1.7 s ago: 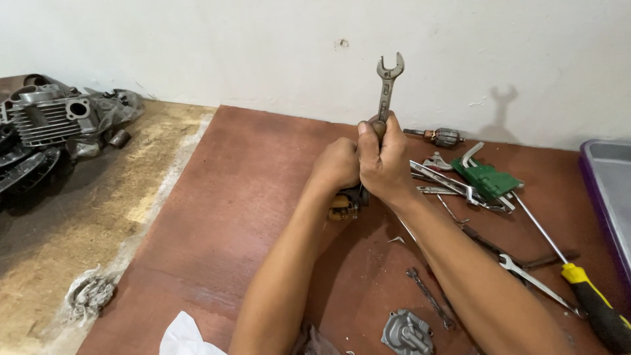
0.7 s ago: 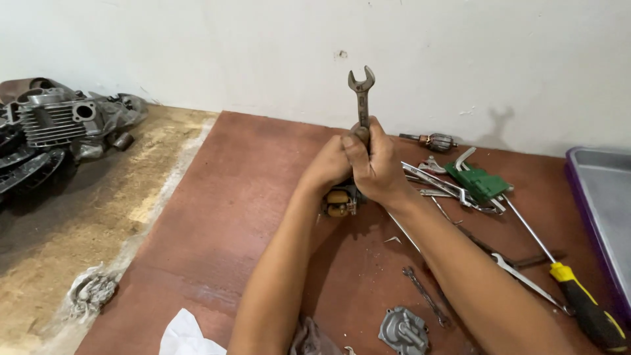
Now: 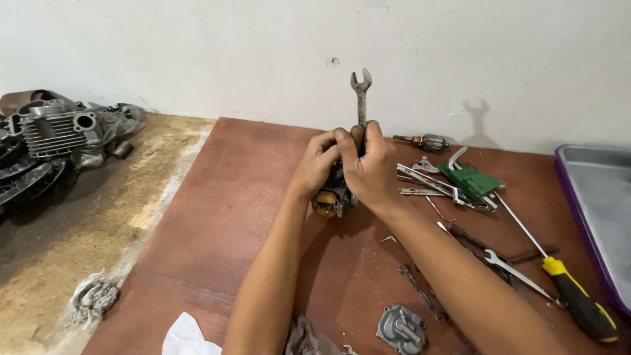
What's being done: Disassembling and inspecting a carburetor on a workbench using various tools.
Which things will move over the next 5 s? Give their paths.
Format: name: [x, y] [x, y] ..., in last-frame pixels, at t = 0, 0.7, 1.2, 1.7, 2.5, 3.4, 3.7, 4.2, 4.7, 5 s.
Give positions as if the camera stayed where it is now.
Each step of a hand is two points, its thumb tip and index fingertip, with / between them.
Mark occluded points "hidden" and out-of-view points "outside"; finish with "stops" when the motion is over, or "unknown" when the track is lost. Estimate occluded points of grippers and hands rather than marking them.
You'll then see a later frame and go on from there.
large steel open-end wrench: [362, 120] [360, 121] [363, 126] [381, 127] [367, 131] [370, 137] [398, 143] [375, 191] [375, 194] [385, 216]
wooden-handled awl: [357, 138] [355, 137] [364, 137] [373, 136] [357, 145] [359, 145] [355, 154] [354, 153] [353, 151] [361, 171]
carburetor body with yellow float: [333, 194] [334, 194] [334, 196] [335, 194] [335, 192] [335, 196] [336, 194] [337, 197] [342, 203] [352, 227]
left hand: [347, 147]/[357, 145] [351, 162]/[348, 152] [354, 169]/[353, 163] [357, 162]/[361, 158] [348, 153]/[351, 160] [355, 174]/[353, 162] [361, 170]/[356, 160] [359, 168]/[356, 159] [359, 160]/[355, 159] [362, 178]/[366, 178]
right hand: [337, 129]/[352, 143] [340, 129]/[349, 147] [353, 133]/[358, 151] [362, 137]/[364, 146] [344, 145]/[351, 152] [344, 144]/[352, 147] [385, 150]/[379, 156] [351, 226]/[370, 190] [359, 228]/[372, 199] [368, 256]/[382, 225]

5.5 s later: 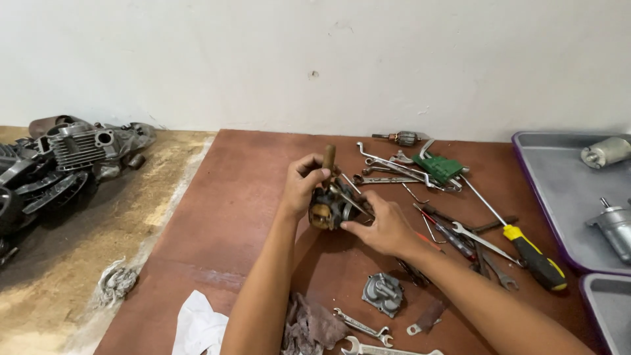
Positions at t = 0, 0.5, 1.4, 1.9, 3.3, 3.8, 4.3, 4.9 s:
wooden-handled awl: [328, 164] [336, 158] [324, 153] [328, 165] [333, 168] [330, 176] [336, 178] [338, 181]
left hand: [330, 170]/[332, 169] [341, 165]/[340, 161] [322, 157]/[328, 155] [332, 167]/[336, 164] [339, 174]/[338, 168] [340, 191]/[330, 177] [343, 193]/[331, 180] [347, 197]/[331, 187]

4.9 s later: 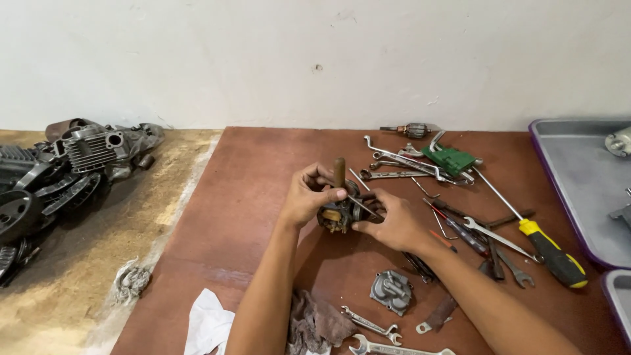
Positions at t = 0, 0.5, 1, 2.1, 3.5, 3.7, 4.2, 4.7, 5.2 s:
large steel open-end wrench: [365, 207] [370, 205] [370, 208] [363, 176] [364, 194] [365, 192] [363, 196] [396, 164] [381, 177]
wooden-handled awl: [340, 177] [338, 179] [333, 173] [351, 189] [357, 187] [358, 187] [356, 185] [351, 198] [348, 199]
left hand: [350, 193]/[333, 184] [347, 196]/[331, 185] [343, 187]/[327, 179] [350, 206]/[345, 184] [357, 223]/[351, 206] [356, 223]/[350, 206] [357, 224]/[352, 208] [355, 221]/[349, 208] [352, 222]/[348, 207]
right hand: [356, 228]/[365, 199] [376, 220]/[375, 199] [383, 221]/[393, 230] [348, 184]/[350, 181] [349, 196]/[355, 191] [350, 194]/[356, 190] [346, 196]/[354, 190] [405, 179]/[398, 167] [413, 162]/[407, 140]

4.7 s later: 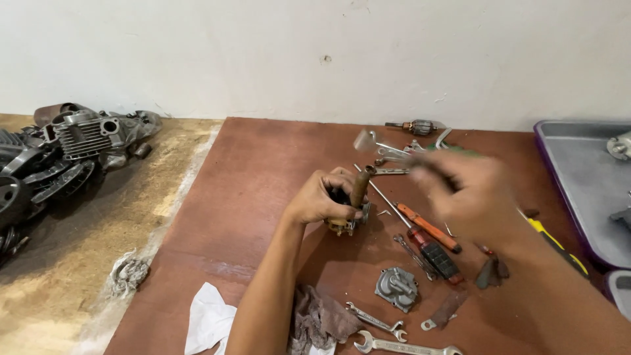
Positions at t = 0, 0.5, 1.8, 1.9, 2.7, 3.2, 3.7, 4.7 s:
large steel open-end wrench: [411, 160] [396, 172] [391, 164] [405, 139] [360, 177] [367, 176] [368, 177] [399, 167]
right hand: [419, 175]/[413, 163] [430, 158]/[424, 135] [406, 180]/[392, 161] [421, 155]/[407, 137] [354, 196]/[358, 186] [356, 192]/[357, 185] [357, 192]/[357, 186] [406, 177]/[397, 172]

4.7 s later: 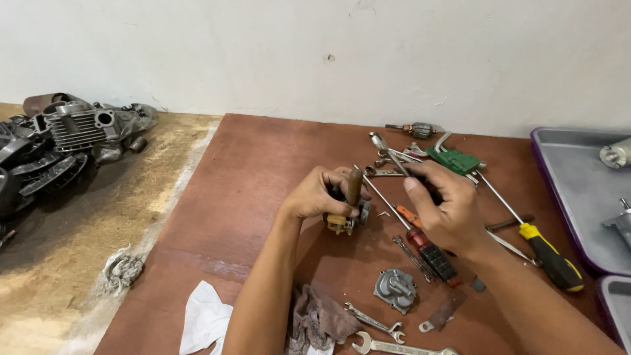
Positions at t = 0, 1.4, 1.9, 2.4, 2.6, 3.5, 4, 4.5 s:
large steel open-end wrench: [402, 169] [402, 157] [416, 132] [403, 147] [394, 155] [364, 174] [368, 174] [368, 177]
right hand: [409, 179]/[401, 173] [410, 165]/[400, 154] [410, 161]/[399, 152] [409, 154]/[396, 146] [402, 165]/[391, 159] [356, 193]/[358, 178] [361, 196]/[365, 183] [362, 198]/[363, 184]

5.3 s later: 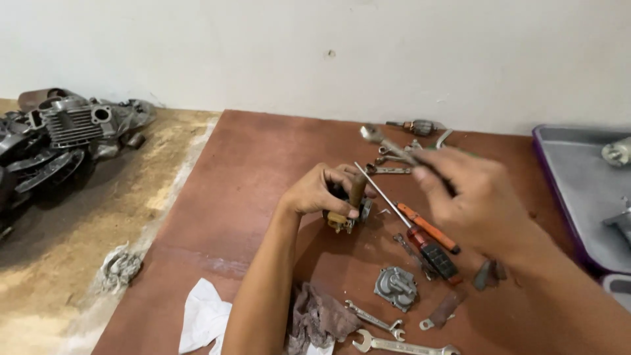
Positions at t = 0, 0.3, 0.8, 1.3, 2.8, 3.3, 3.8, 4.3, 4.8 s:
large steel open-end wrench: [409, 159] [388, 169] [400, 159] [390, 193] [417, 144] [403, 155] [371, 166] [417, 175] [415, 186]
wooden-handled awl: [357, 192] [355, 193] [357, 195] [358, 200] [356, 194] [355, 189] [363, 173] [409, 197] [402, 215]
carburetor body with yellow float: [345, 212] [345, 211] [345, 212] [344, 215] [344, 213] [344, 212] [345, 211] [348, 194] [352, 188]
left hand: [352, 218]/[350, 205] [352, 218]/[351, 205] [350, 221]/[349, 206] [350, 220]/[349, 208] [348, 221]/[343, 207] [356, 220]/[349, 203] [358, 214]/[359, 196] [369, 183]/[369, 166] [361, 155]/[370, 164]
right hand: [419, 175]/[412, 156] [407, 187]/[399, 167] [414, 176]/[404, 152] [408, 201]/[396, 185] [436, 163]/[426, 137] [407, 178]/[397, 161] [353, 182]/[359, 159] [408, 189]/[410, 174] [396, 197]/[404, 188]

